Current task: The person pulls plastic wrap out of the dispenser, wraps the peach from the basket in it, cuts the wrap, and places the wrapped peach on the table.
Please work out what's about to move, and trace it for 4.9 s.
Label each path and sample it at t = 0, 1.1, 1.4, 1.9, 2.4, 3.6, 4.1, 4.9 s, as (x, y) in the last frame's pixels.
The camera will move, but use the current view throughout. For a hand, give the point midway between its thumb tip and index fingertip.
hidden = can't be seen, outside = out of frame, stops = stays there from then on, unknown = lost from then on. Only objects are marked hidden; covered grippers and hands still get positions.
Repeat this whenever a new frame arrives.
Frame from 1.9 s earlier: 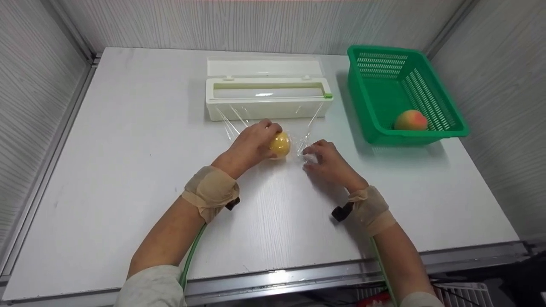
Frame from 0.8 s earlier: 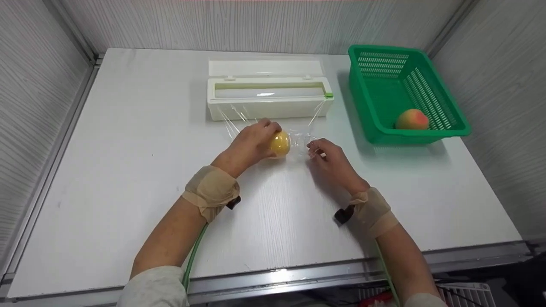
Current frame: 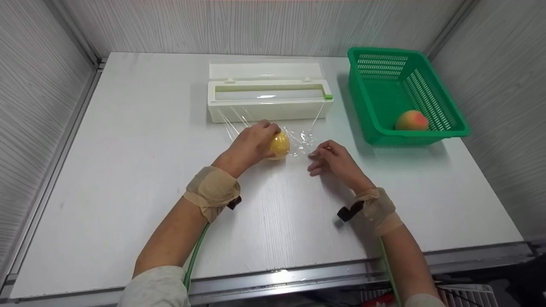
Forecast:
yellow-pink peach: (276, 144) (275, 144) (275, 145) (276, 144) (276, 144) (275, 141) (272, 135) (272, 127)
clear plastic wrap sheet: (277, 130) (280, 130) (280, 130) (277, 131) (280, 131) (281, 125) (278, 118) (266, 115)
left hand: (274, 141) (274, 141) (273, 141) (273, 140) (274, 140) (274, 132) (272, 121) (267, 121)
right hand: (313, 147) (313, 145) (321, 142) (316, 147) (305, 150) (302, 131) (272, 132) (269, 118)

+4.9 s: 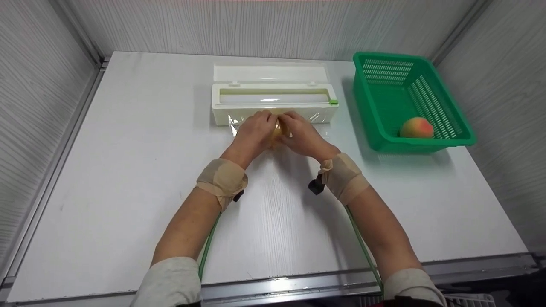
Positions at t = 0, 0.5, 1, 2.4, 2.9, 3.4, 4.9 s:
clear plastic wrap sheet: (277, 125) (273, 125) (272, 125) (287, 119) stops
left hand: (272, 126) (270, 125) (273, 124) (284, 122) (313, 96) (332, 101) (324, 100)
right hand: (273, 122) (271, 122) (271, 121) (331, 97) (325, 96) (325, 104) (327, 99)

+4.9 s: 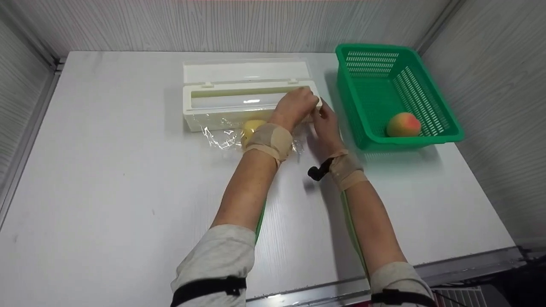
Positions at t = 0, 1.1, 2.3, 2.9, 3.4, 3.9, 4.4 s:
left hand: (306, 99) (288, 103) (258, 105) (240, 107) (218, 107) (209, 109) (198, 110)

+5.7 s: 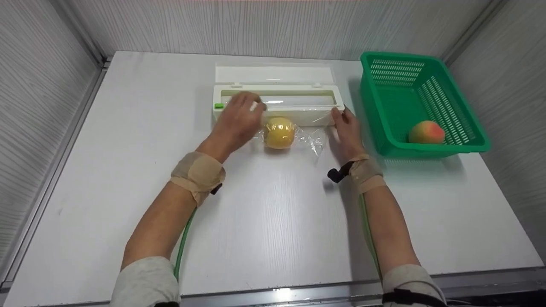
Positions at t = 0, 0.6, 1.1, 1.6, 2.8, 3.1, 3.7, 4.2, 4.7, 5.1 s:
yellow-pink peach: (279, 133) (283, 136) (284, 140) (281, 141) (271, 151) (275, 149) (291, 143) (294, 135) (297, 127) (294, 124)
clear plastic wrap sheet: (281, 131) (289, 135) (288, 138) (288, 138) (273, 148) (277, 148) (293, 142) (298, 135) (302, 127) (299, 124)
left hand: (256, 109) (285, 130) (285, 138) (281, 141) (274, 132) (276, 142) (285, 140) (293, 129) (296, 123) (296, 120)
right hand: (331, 102) (329, 105) (329, 105) (334, 105) (269, 144) (272, 143) (280, 140) (295, 117) (306, 111) (308, 108)

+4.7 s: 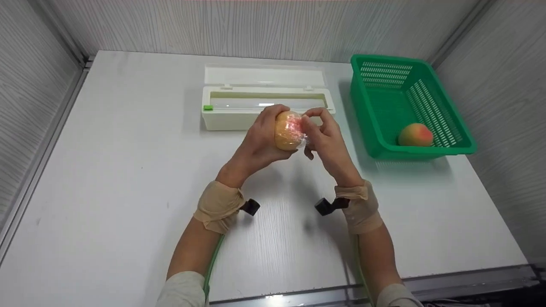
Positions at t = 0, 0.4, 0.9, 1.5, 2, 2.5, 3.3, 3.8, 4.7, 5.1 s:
yellow-pink peach: (289, 130) (286, 127) (282, 125) (289, 131) (292, 151) (277, 144) (272, 136) (281, 142) (283, 145) (287, 151)
clear plastic wrap sheet: (293, 130) (291, 127) (288, 125) (295, 133) (299, 154) (288, 149) (284, 135) (283, 140) (285, 141) (287, 147)
left hand: (288, 126) (288, 123) (288, 121) (296, 128) (307, 151) (290, 130) (281, 124) (290, 127) (297, 127) (290, 125)
right hand: (298, 114) (300, 111) (300, 120) (294, 128) (296, 140) (288, 136) (289, 137) (293, 123) (311, 110) (286, 115)

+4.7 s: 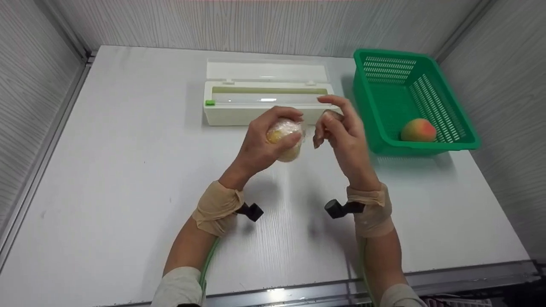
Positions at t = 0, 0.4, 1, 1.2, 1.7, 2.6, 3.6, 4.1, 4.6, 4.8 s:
yellow-pink peach: (285, 140) (288, 145) (306, 140) (318, 132) (310, 137) (297, 134) (236, 106) (173, 103) (158, 121) (160, 126)
clear plastic wrap sheet: (287, 136) (289, 141) (307, 143) (318, 135) (310, 140) (298, 135) (237, 108) (175, 104) (161, 121) (163, 126)
left hand: (298, 122) (292, 119) (308, 117) (321, 132) (311, 134) (300, 130) (237, 99) (170, 94) (155, 110) (157, 116)
right hand: (313, 105) (287, 110) (308, 103) (323, 102) (317, 107) (308, 107) (329, 100) (325, 102) stops

